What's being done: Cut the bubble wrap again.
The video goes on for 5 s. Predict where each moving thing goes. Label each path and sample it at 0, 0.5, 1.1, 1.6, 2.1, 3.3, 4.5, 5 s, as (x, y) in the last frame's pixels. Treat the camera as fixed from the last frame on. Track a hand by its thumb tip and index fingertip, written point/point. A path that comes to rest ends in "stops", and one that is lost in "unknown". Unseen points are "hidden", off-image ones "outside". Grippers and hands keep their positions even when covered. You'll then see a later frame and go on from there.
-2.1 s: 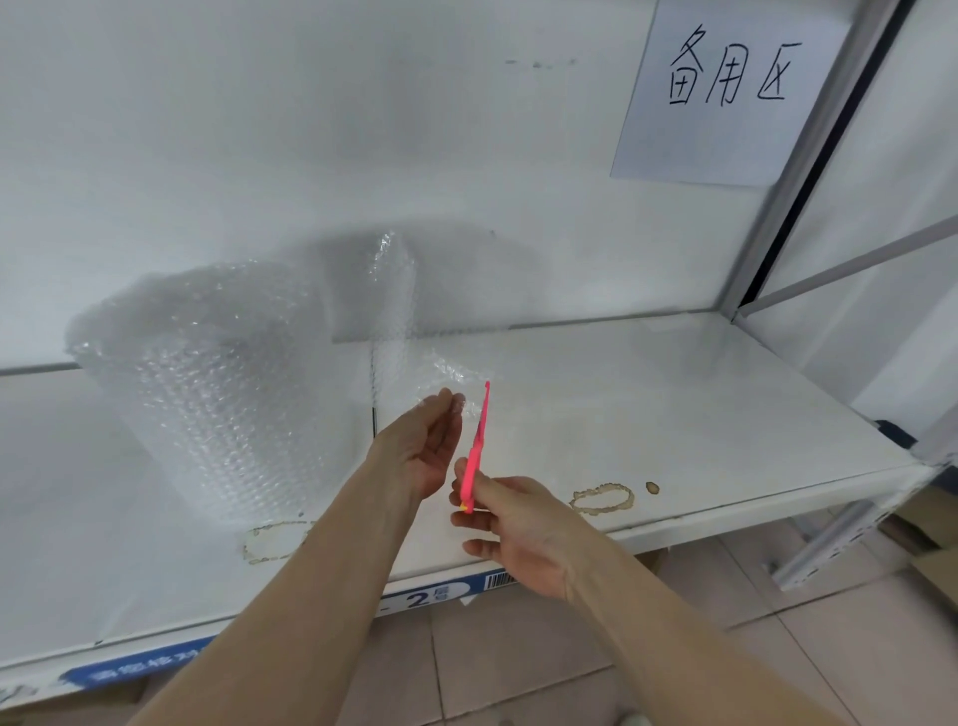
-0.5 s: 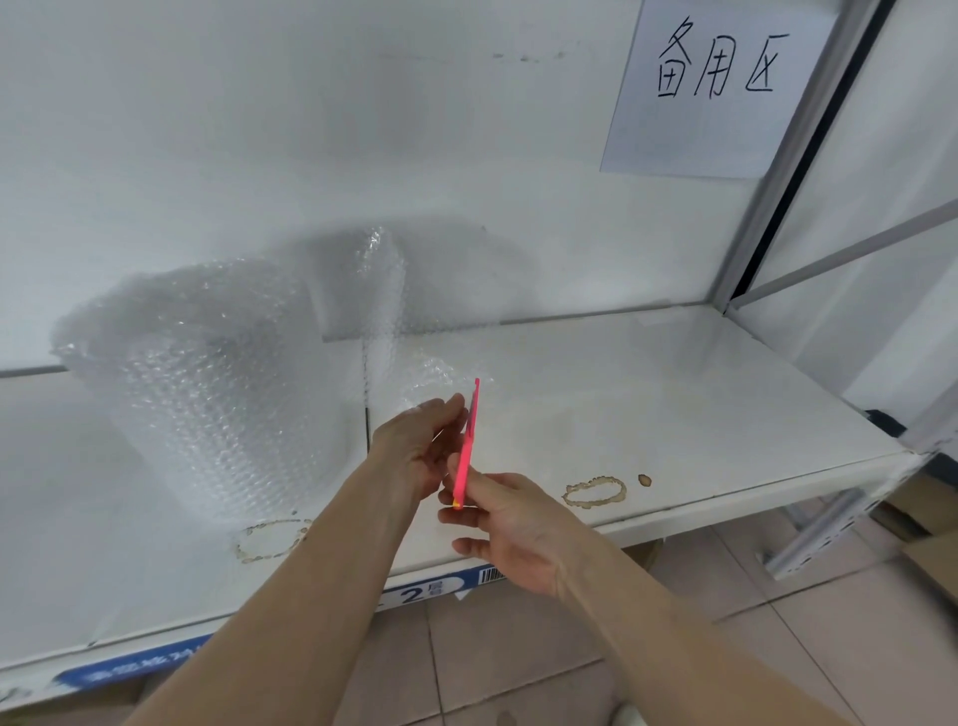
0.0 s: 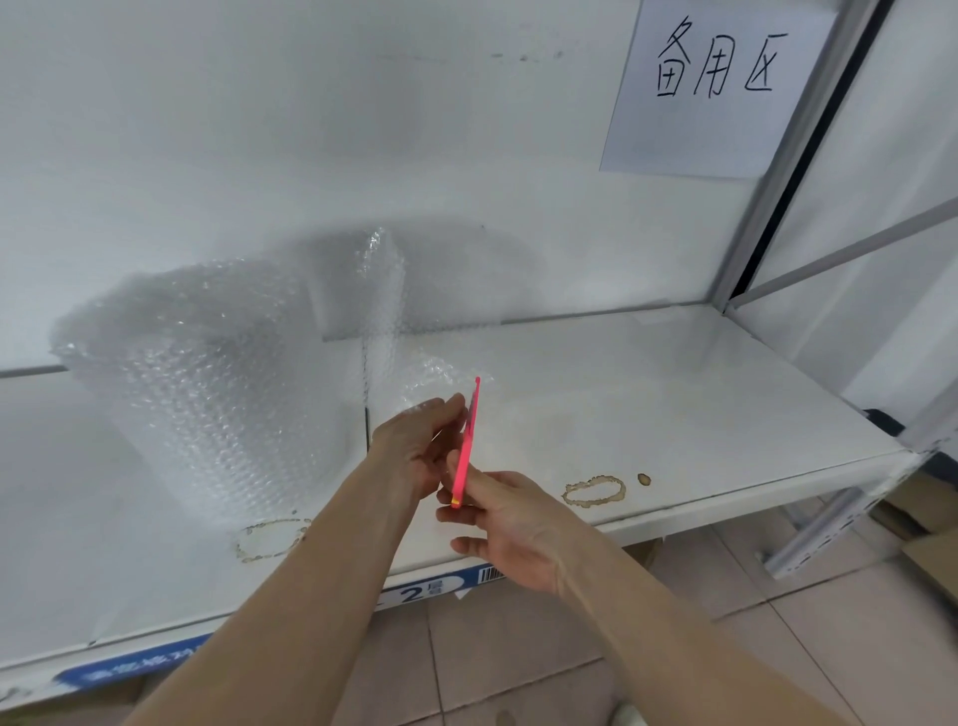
pink scissors: (469, 439) (468, 437) (465, 437) (468, 430) (459, 436) (448, 412) (454, 404) (454, 401)
left hand: (468, 408)/(448, 416) (468, 407)/(452, 416) (463, 404)/(445, 411) (467, 407)/(447, 411) (449, 370)/(452, 387) (447, 383)/(443, 392) stops
right hand: (442, 449)/(434, 486) (441, 446)/(435, 485) (437, 449)/(434, 486) (441, 439)/(440, 479) (433, 453)/(429, 487) (426, 418)/(422, 463) (426, 413)/(416, 450) (427, 407)/(411, 442)

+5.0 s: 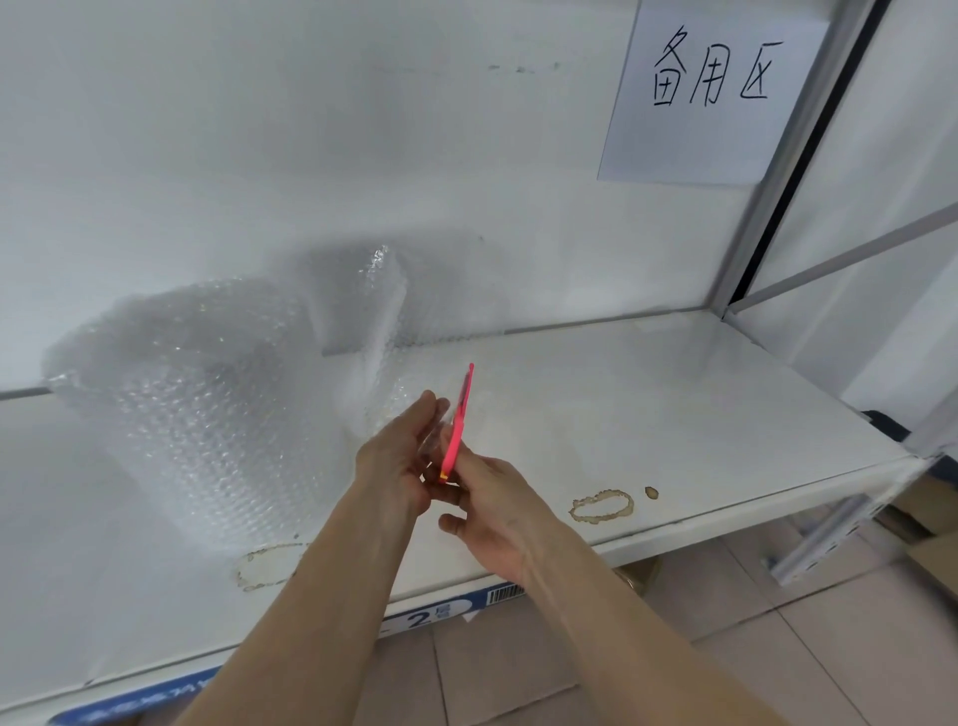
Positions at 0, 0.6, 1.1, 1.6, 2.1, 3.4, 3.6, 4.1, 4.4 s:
pink scissors: (460, 421) (464, 414) (465, 410) (470, 399) (467, 392) (473, 380) (476, 378) (478, 375) (483, 373)
right hand: (432, 428)/(416, 464) (437, 414)/(426, 457) (438, 409)/(427, 449) (440, 404)/(429, 436) (444, 390)/(429, 428) (455, 377)/(442, 419) (455, 375)/(444, 415) (460, 374)/(449, 410) (463, 369)/(455, 409)

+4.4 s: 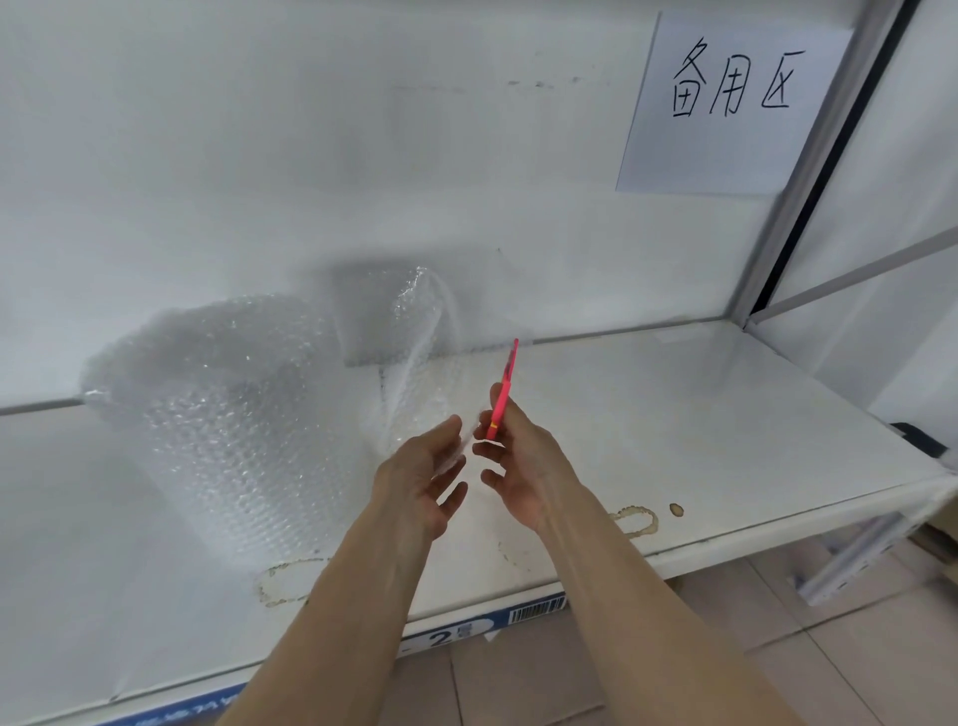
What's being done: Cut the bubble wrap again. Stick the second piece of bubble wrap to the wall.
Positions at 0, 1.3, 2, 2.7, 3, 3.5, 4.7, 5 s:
pink scissors: (504, 388) (524, 374) (536, 371) (541, 372) (545, 372) (591, 388) (588, 477) (573, 486)
small bubble wrap strip: hidden hidden hidden hidden hidden (463, 433) (483, 456) (491, 463)
left hand: (469, 424)/(460, 435) (474, 433)/(464, 444) (475, 437)/(465, 442) (474, 441)/(467, 445) (471, 442)/(464, 448) (499, 404)/(482, 429) (481, 449)/(485, 461) (498, 457)/(496, 456)
right hand: (485, 384)/(476, 424) (506, 370)/(498, 405) (520, 366)/(513, 398) (529, 364)/(522, 399) (530, 366)/(525, 396) (571, 382)/(569, 421) (587, 491)/(601, 494) (553, 475)/(555, 463)

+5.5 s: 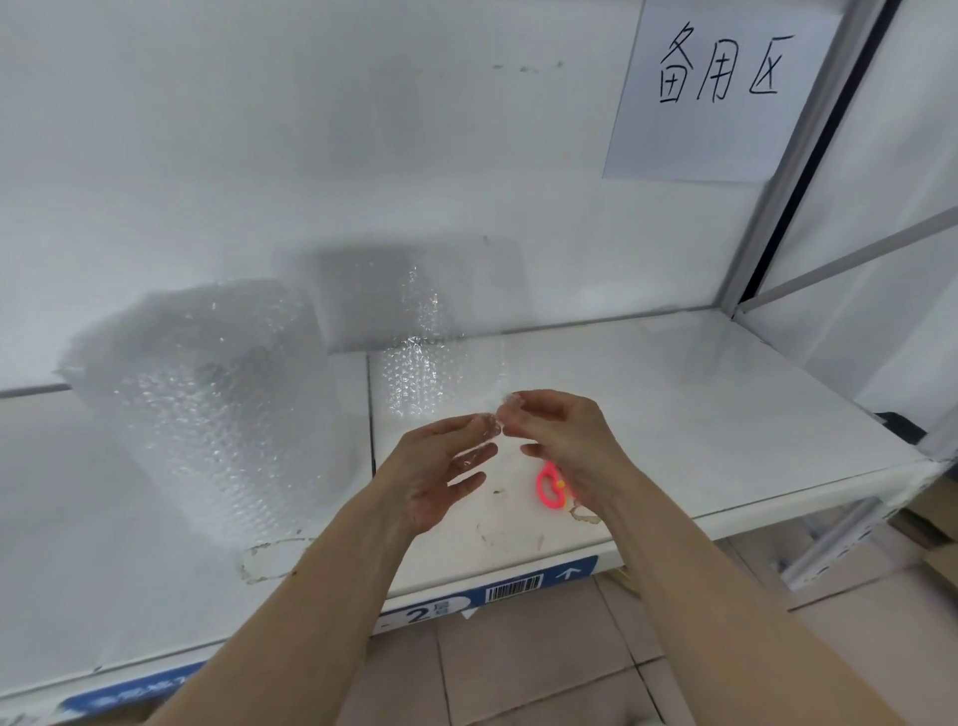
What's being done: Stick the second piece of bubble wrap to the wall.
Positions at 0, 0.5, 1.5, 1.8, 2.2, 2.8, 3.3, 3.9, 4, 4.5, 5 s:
small bubble wrap strip: (497, 421) (503, 412) (510, 425) (512, 423) (514, 423) (544, 424) (642, 355) (671, 313) (669, 317) (671, 320) (678, 315)
left hand: (490, 422)/(496, 420) (497, 422)/(496, 423) (489, 437)/(488, 436) (480, 437)/(488, 434) (480, 436)/(460, 420) (515, 435)/(489, 422) (620, 359)/(592, 350) (647, 315)/(629, 303) (644, 319)/(632, 304) (645, 320)/(645, 318) (643, 314)/(644, 306)
right hand: (500, 408)/(502, 401) (521, 393)/(510, 398) (521, 385)/(528, 391) (523, 395)/(538, 389) (532, 401)/(552, 392) (569, 410)/(583, 403) (664, 344)/(673, 352) (695, 306)/(701, 309) (695, 310)/(698, 313) (694, 313)/(700, 314) (710, 308)/(713, 307)

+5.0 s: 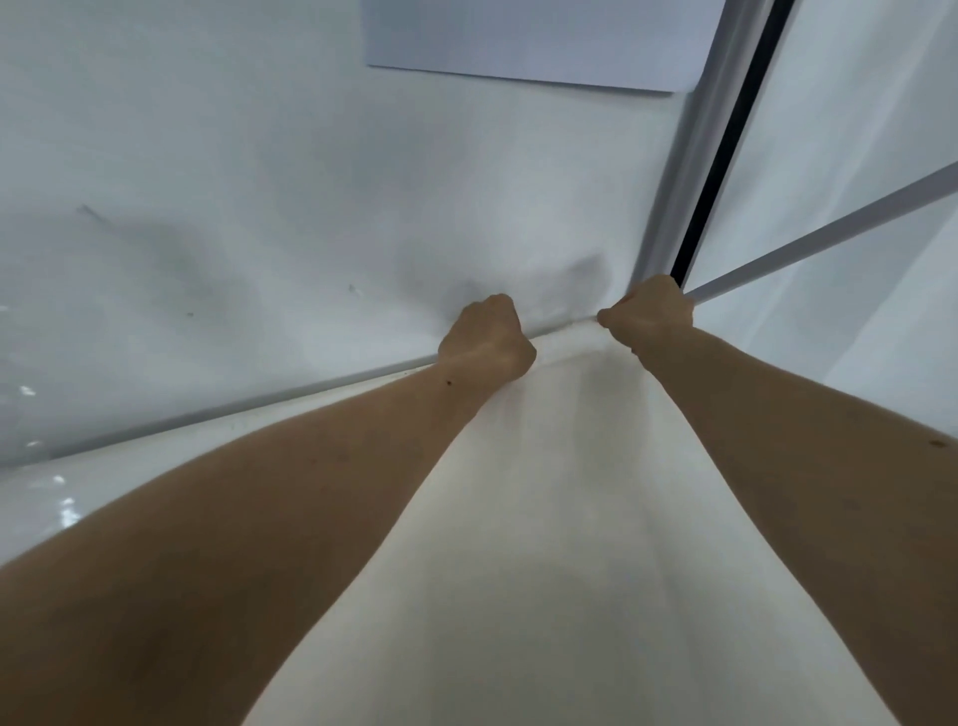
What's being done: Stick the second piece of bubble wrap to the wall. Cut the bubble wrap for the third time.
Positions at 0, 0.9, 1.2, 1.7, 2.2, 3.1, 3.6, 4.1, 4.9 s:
bubble wrap sheet: (52, 434) (52, 434) (52, 434) (52, 434) outside outside outside outside outside
small bubble wrap strip: (567, 338) (506, 380) stops
left hand: (508, 344)/(511, 326) outside outside outside outside outside outside outside outside
right hand: (617, 321)/(622, 318) (387, 611)/(367, 550) outside outside/(163, 547) outside outside outside outside unknown

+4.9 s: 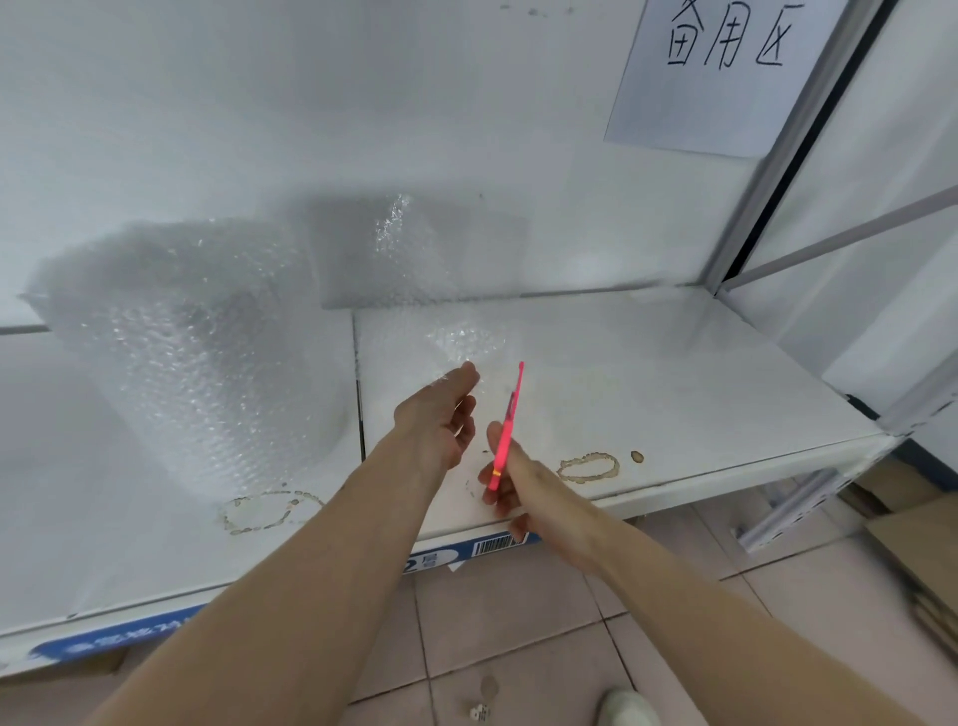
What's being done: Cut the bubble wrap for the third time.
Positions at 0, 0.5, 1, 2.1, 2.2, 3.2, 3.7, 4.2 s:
pink scissors: (507, 428) (485, 424) (483, 407) (477, 410) (476, 409) stops
right hand: (494, 417)/(479, 483) (464, 423)/(457, 483) (462, 404)/(456, 460) (455, 415)/(451, 465) (454, 415)/(448, 464) (451, 415)/(447, 463) (448, 410)/(440, 462) (454, 402)/(448, 457)

